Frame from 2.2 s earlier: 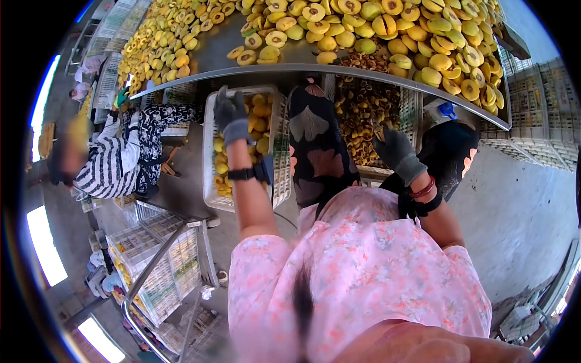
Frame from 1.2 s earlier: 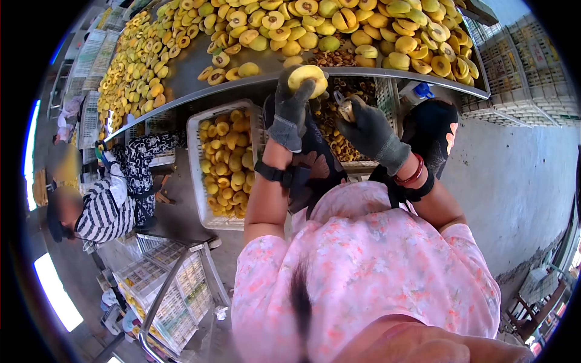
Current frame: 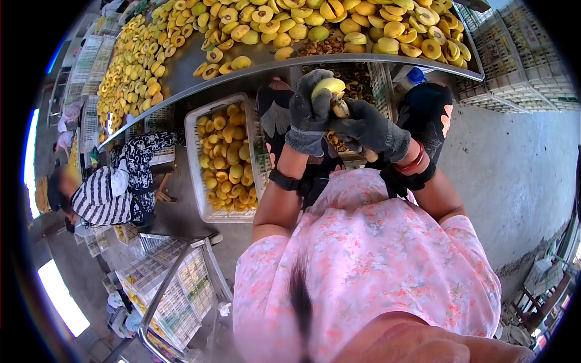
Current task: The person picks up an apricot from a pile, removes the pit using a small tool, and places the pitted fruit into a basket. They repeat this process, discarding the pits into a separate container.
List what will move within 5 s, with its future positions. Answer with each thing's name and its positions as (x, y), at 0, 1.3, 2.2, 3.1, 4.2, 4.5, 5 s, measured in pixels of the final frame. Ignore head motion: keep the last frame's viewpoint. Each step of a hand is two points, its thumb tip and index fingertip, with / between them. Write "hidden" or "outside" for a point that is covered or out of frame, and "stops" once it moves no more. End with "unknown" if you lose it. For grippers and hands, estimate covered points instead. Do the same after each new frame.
small pitting tool with wooden handle: (341, 109) (356, 109) (339, 97) (338, 102) (336, 112) (334, 123) (336, 132)
yellow apricot half: (241, 63) (241, 63) (258, 51) (318, 90) (331, 93) (327, 104) (330, 114)
left hand: (330, 92)/(326, 73) (215, 157)/(206, 164) (242, 47)/(262, 49) (306, 92)/(316, 74) (307, 80)/(328, 77) (300, 84)/(329, 90) (317, 98)/(333, 102)
right hand: (335, 126)/(332, 125) (350, 120)/(353, 118) (334, 108)/(340, 103) (332, 117)/(330, 105) (332, 119)/(329, 112) (328, 142)/(322, 133) (329, 149)/(329, 145)

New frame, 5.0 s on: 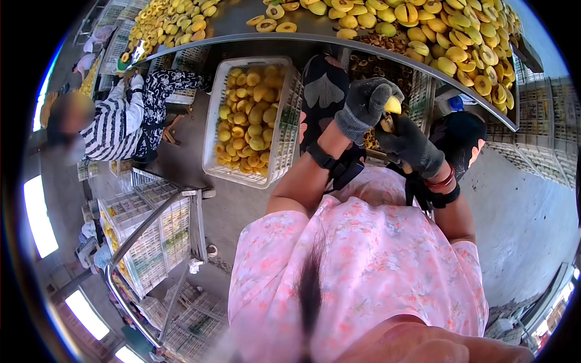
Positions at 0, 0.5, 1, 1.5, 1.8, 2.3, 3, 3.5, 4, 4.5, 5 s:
small pitting tool with wooden handle: (388, 124) (380, 126) (395, 112) (387, 111) (379, 110) (395, 96) (402, 100) (407, 113) (402, 120) (394, 124) (406, 115)
yellow apricot half: (391, 105) (381, 99) hidden hidden hidden hidden hidden hidden hidden hidden hidden
yellow apricot half: hidden hidden hidden hidden (327, 19) (369, 33) (404, 79) (409, 93) (407, 101) (370, 68) hidden
left hand: (388, 86)/(396, 95) (372, 72)/(387, 88) (268, 34)/(255, 28) (287, 13)/(270, 6) (330, 23)/(316, 11) (371, 38)/(356, 22) (397, 86)/(399, 65) (408, 95)/(411, 79) (404, 95)/(408, 90) (355, 53)/(365, 61) (263, 71)/(254, 74)
right hand: (376, 137)/(377, 134) (374, 138)/(375, 135) (388, 118)/(397, 115) (382, 115)/(387, 112) (375, 115)/(377, 111) (387, 103)/(395, 98) (391, 106)/(397, 92) (397, 128)/(396, 126) (394, 134)/(392, 131) (389, 132)/(392, 124) (402, 119)/(409, 114)

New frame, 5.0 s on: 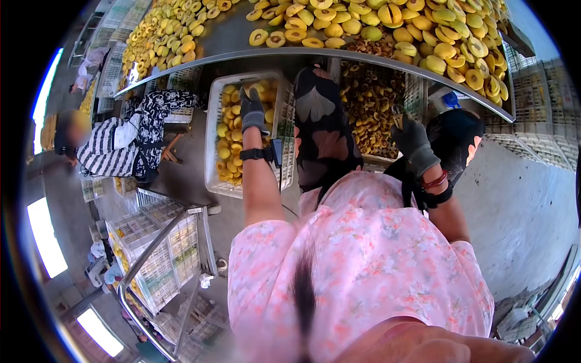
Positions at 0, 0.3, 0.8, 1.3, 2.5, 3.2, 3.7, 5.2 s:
small pitting tool with wooden handle: (398, 121) (392, 123) (388, 120) (378, 103) (381, 112) (382, 115) (380, 130) (379, 95)
orange-yellow apricot half: (295, 34) (295, 34) (301, 24) (361, 78) (380, 94) (386, 97) (382, 102) hidden
orange-yellow apricot half: (312, 43) (312, 43) (312, 43) (312, 43) (312, 43) (312, 43) (312, 43) (371, 74)
left hand: (253, 89)/(245, 92) (281, 41)/(266, 38) (308, 29)/(290, 20) (345, 58)/(363, 64) (364, 82)/(381, 82) (370, 83)/(389, 87) (371, 77)/(389, 91) (365, 70)/(363, 61)
right hand: (394, 125)/(401, 119) (388, 127)/(395, 121) (385, 124)/(390, 119) (372, 111)/(383, 101) (373, 124)/(377, 118) (372, 127)/(370, 122) (375, 144)/(371, 140) (372, 104)/(380, 96)

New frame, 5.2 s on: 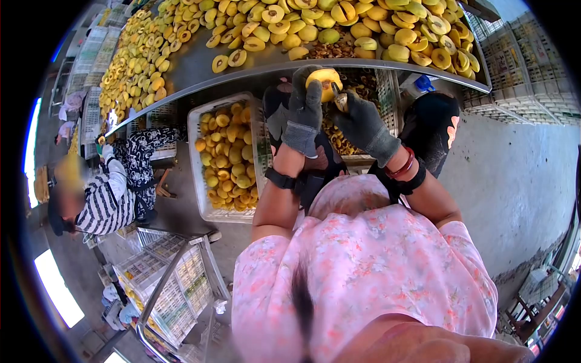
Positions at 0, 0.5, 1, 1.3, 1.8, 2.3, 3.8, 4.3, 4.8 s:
small pitting tool with wooden handle: (340, 102) (347, 110) (350, 117) (355, 117) (344, 115) (339, 108) (350, 125) (345, 125) (351, 119)
orange-yellow apricot half: (324, 84) (338, 91) (272, 89) hidden hidden hidden hidden hidden hidden
yellow apricot half: (237, 58) (237, 58) (237, 58) (237, 58) (235, 56) (263, 60) (342, 106) (336, 99) (246, 104)
left hand: (319, 81)/(317, 71) (337, 91)/(335, 78) (263, 83)/(265, 80) (214, 106)/(208, 110) (237, 54)/(224, 58) (264, 56)/(262, 53) (339, 105)/(341, 90) (316, 94)/(333, 84) (224, 106)/(249, 96)
right hand: (335, 112)/(342, 102) (340, 127)/(339, 125) (344, 132)/(344, 131) (348, 128)/(353, 125) (341, 122)/(345, 118) (335, 120)/(344, 113) (346, 141)/(349, 145) (343, 144)/(341, 141) (345, 132)/(347, 130)

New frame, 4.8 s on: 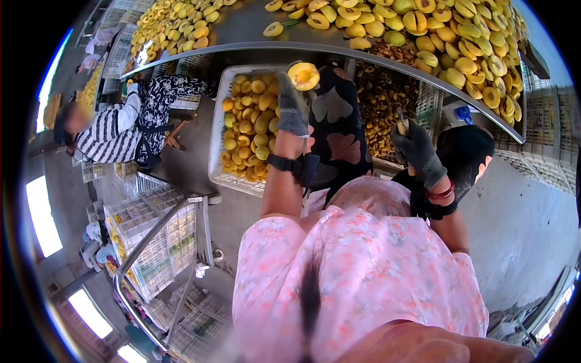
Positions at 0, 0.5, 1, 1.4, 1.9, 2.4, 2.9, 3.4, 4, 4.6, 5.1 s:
small pitting tool with wooden handle: (403, 126) (393, 123) (385, 125) (388, 124) (395, 110) (408, 118) (412, 124) (411, 123) (413, 138) (406, 126) (409, 118)
apricot half with green leaf: (273, 29) (273, 29) (275, 27) (299, 26) (384, 81) (405, 98) (412, 102) (417, 102) (418, 117) (390, 95) (377, 90)
left hand: (278, 71)/(305, 69) (234, 75)/(231, 78) (275, 29)/(266, 18) (304, 29)/(286, 15) (365, 68)/(377, 64) (397, 94)/(399, 79) (408, 106)/(408, 86) (414, 110)/(415, 88) (415, 117)/(421, 106) (380, 74)/(388, 78) (353, 71)/(377, 72)
right hand: (394, 136)/(396, 136) (387, 132)/(390, 132) (380, 130)/(383, 126) (382, 131)/(386, 128) (384, 122)/(396, 115) (397, 126)/(401, 116) (401, 137)/(401, 124) (399, 129)/(404, 117) (407, 151)/(405, 152) (400, 137)/(408, 127) (401, 127)/(407, 121)

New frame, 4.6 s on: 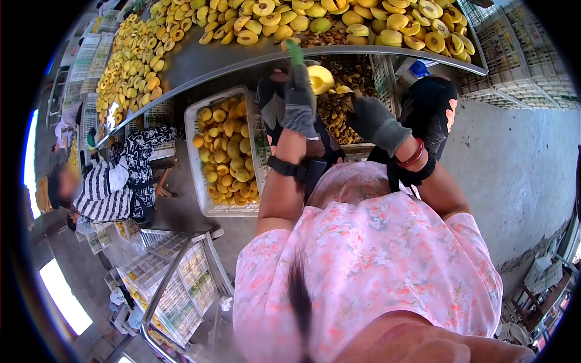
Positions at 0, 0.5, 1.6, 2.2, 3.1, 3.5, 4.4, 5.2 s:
small pitting tool with wooden handle: (349, 102) (350, 93) (346, 96) (341, 96) (339, 98) (341, 73) (350, 95) (351, 94)
apricot half with green leaf: (319, 79) (302, 79) hidden hidden hidden hidden hidden hidden
yellow apricot half: (247, 37) (247, 37) (247, 37) (247, 37) (263, 36) (314, 57) (334, 76) (337, 77)
left hand: (299, 63)/(313, 64) (271, 72)/(300, 63) (220, 108)/(215, 105) (333, 79)/(330, 76) (266, 34)/(251, 29) (302, 50)/(308, 49) (332, 77)/(327, 62) (343, 84)/(331, 64)
right hand: (347, 113)/(352, 102) (346, 104)/(350, 97) (341, 109)/(346, 103) (337, 105)/(344, 96) (338, 107)/(342, 99) (330, 88)/(332, 81) (340, 111)/(339, 100) (341, 109)/(342, 94)

